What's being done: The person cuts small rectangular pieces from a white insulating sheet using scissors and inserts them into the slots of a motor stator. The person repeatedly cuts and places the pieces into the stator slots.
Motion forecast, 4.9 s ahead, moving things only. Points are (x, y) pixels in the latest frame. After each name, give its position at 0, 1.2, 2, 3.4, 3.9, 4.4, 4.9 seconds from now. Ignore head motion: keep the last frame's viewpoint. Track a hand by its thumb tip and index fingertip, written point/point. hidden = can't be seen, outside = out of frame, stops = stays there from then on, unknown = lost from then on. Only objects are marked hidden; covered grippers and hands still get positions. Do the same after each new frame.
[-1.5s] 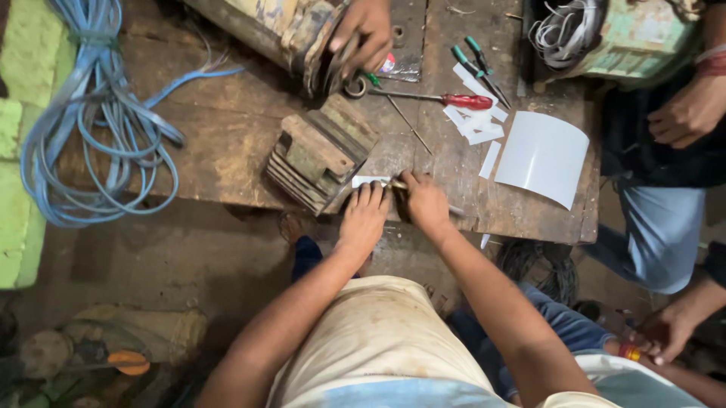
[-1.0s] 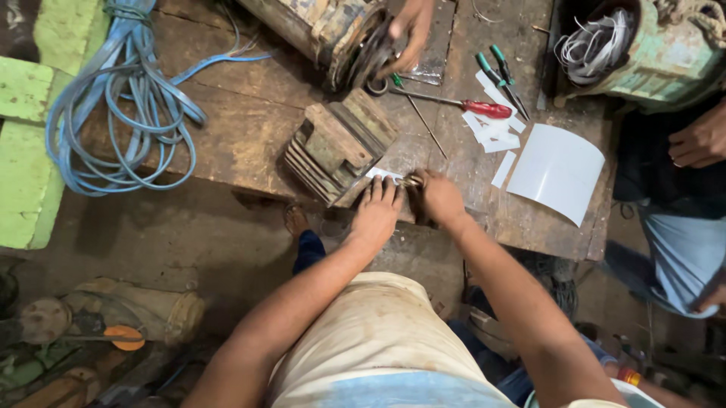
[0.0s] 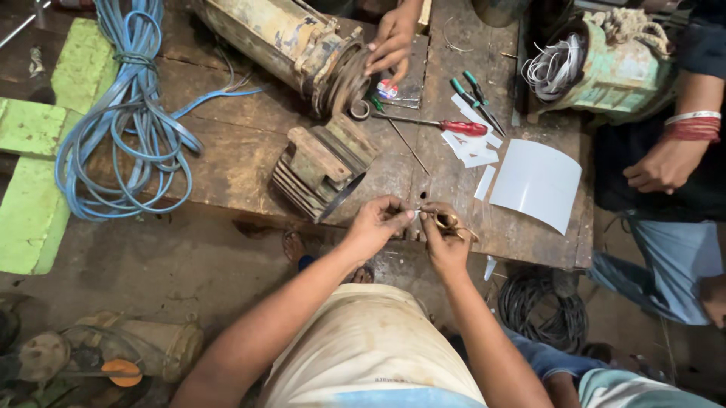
brass-handled scissors: (451, 230) (409, 190) (433, 186) stops
small white insulation strip: (416, 213) (374, 191) hidden (343, 208) (343, 207) (337, 199) hidden
left hand: (413, 214)/(411, 213) (381, 215)/(384, 203) (390, 201)/(399, 188) (304, 254)/(302, 243) (294, 263)/(291, 252) (264, 192)/(260, 188) (271, 147)/(269, 150)
right hand: (422, 217)/(424, 211) (398, 184)/(401, 178) (427, 183)/(443, 171) (334, 200)/(339, 197) (338, 211)/(348, 201) (339, 207)/(346, 201) (335, 199)/(343, 195)

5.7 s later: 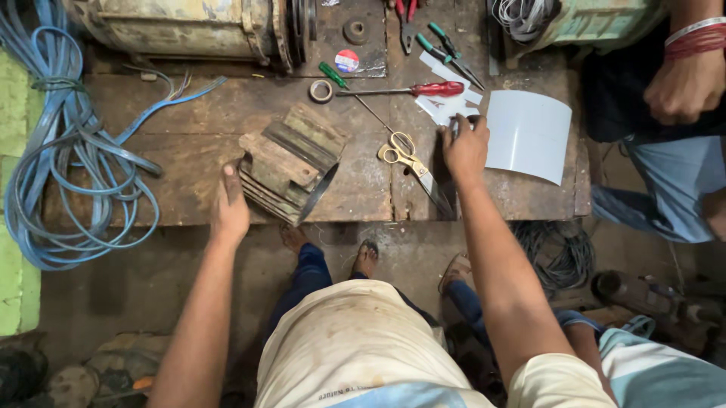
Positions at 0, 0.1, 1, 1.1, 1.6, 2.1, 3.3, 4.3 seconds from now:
small white insulation strip: hidden hidden (460, 183) (461, 188) (469, 192) (393, 256) (304, 280) (306, 273)
left hand: (228, 172)/(230, 165) (230, 178)/(218, 172) (297, 245)/(296, 235) (298, 249)/(299, 240) (310, 254)/(311, 246) (320, 272)/(319, 250) (301, 273)/(298, 259) (294, 275)/(294, 262)
right hand: (445, 124)/(457, 114) (447, 136)/(453, 127) (461, 229)/(463, 202) (464, 230)/(460, 207) (451, 224)/(452, 202) (418, 241)/(423, 229) (320, 266)/(319, 255) (322, 278)/(324, 265)

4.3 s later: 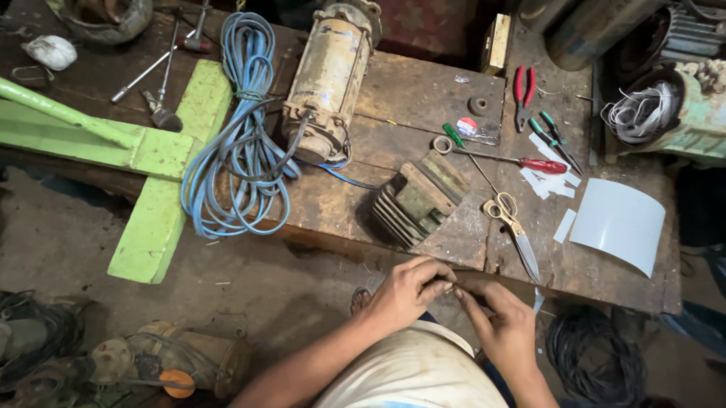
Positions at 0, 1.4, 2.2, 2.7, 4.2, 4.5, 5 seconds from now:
brass-handled scissors: (515, 229) (513, 228) (498, 234) (495, 230) (501, 238) (508, 244) (496, 224)
small white insulation strip: (453, 288) hidden (466, 226) (464, 225) (464, 227) (464, 226) (468, 220)
left hand: (446, 286)/(449, 275) (490, 247)/(488, 239) (476, 254)/(480, 233) (478, 249)/(479, 240) (474, 256)/(478, 234) (476, 254)/(476, 240) (483, 241)/(485, 221)
right hand: (463, 296)/(466, 285) (508, 244)/(522, 230) (489, 223)/(496, 220) (497, 221)/(492, 212) (492, 233)/(489, 223) (497, 232)/(493, 221) (489, 216)/(494, 208)

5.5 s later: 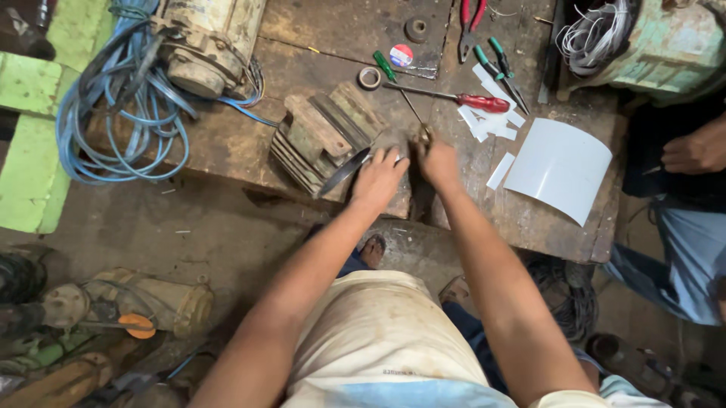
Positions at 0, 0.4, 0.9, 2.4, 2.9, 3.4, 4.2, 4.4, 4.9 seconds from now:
finned motor stator: (328, 139) (328, 139) (328, 139) (328, 139) (328, 139) (329, 144) (366, 151) (366, 152) (373, 153)
small white insulation strip: (383, 158) (394, 196) (357, 193) (339, 174) hidden hidden hidden hidden hidden
left hand: (395, 170)/(404, 158) (385, 191)/(384, 179) (330, 211)/(332, 200) (255, 210)/(259, 202) (257, 173)/(258, 161) (300, 184)/(272, 146) (300, 198)/(282, 139) (302, 202)/(283, 142) (288, 162)/(291, 149)
right hand: (411, 134)/(420, 120) (390, 208)/(401, 184) (353, 198)/(359, 183) (337, 179)/(346, 170) (334, 180)/(341, 169) (355, 171)/(356, 169) (387, 166)/(382, 161) (387, 164)/(384, 161) (390, 171)/(389, 166)

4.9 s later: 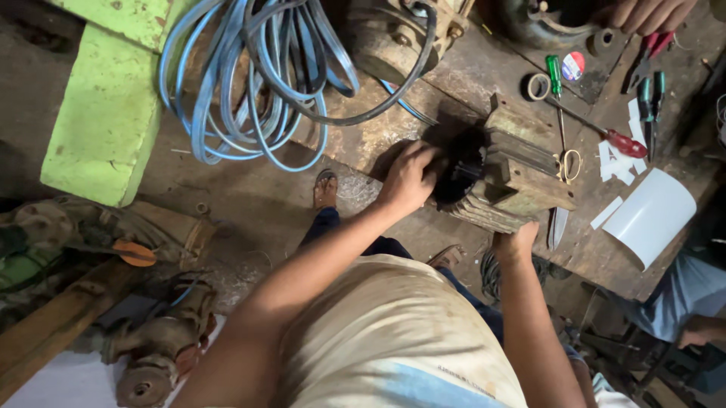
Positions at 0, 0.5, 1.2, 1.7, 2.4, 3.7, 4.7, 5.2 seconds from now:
finned motor stator: (504, 168) (507, 169) (485, 175) (487, 177) (497, 178) stops
small white insulation strip: (606, 212) (606, 212) (606, 212) (606, 213) (570, 252) (561, 322) (537, 318) (526, 316)
left hand: (435, 170)/(439, 153) (456, 164)/(445, 148) (433, 171)/(435, 165) (461, 167)/(447, 145) (554, 273)/(547, 244) (605, 342)/(602, 332) (560, 347)/(573, 338) (552, 336)/(560, 336)
right hand: (523, 197)/(519, 187) (527, 198)/(519, 190) (493, 209)/(488, 201) (591, 238)/(607, 227) (580, 288)/(588, 279) (626, 354)/(630, 348) (576, 362)/(581, 352) (559, 354)/(571, 352)

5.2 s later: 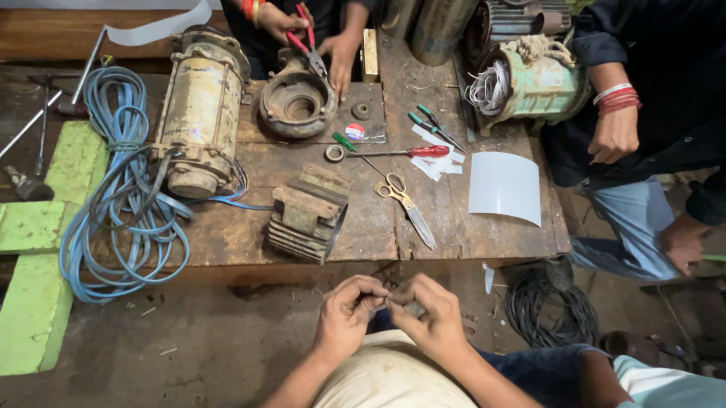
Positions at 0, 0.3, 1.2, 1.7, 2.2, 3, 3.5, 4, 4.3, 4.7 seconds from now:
brass-handled scissors: (406, 203) (406, 203) (408, 204) (401, 222) (413, 228) (422, 226) (424, 230) (406, 231) (397, 221) (406, 232)
small white insulation strip: (387, 301) (382, 294) (362, 221) (361, 222) (360, 220) (396, 231) (400, 238) (360, 219) stops
left hand: (378, 295)/(379, 291) (383, 282)/(381, 277) (378, 244)/(378, 233) (376, 249)/(376, 226) (377, 245)/(378, 229) (391, 235)/(383, 226) (391, 225)/(386, 222) (379, 242)/(375, 227) (377, 242)/(374, 222) (370, 245)/(373, 228)
right hand: (393, 308)/(401, 301) (394, 285)/(394, 282) (395, 203)/(402, 187) (386, 217)/(386, 206) (388, 222)/(384, 211) (397, 223)/(398, 222) (399, 226)/(401, 223) (384, 218)/(390, 211) (376, 217)/(379, 206) (379, 226)/(377, 215)

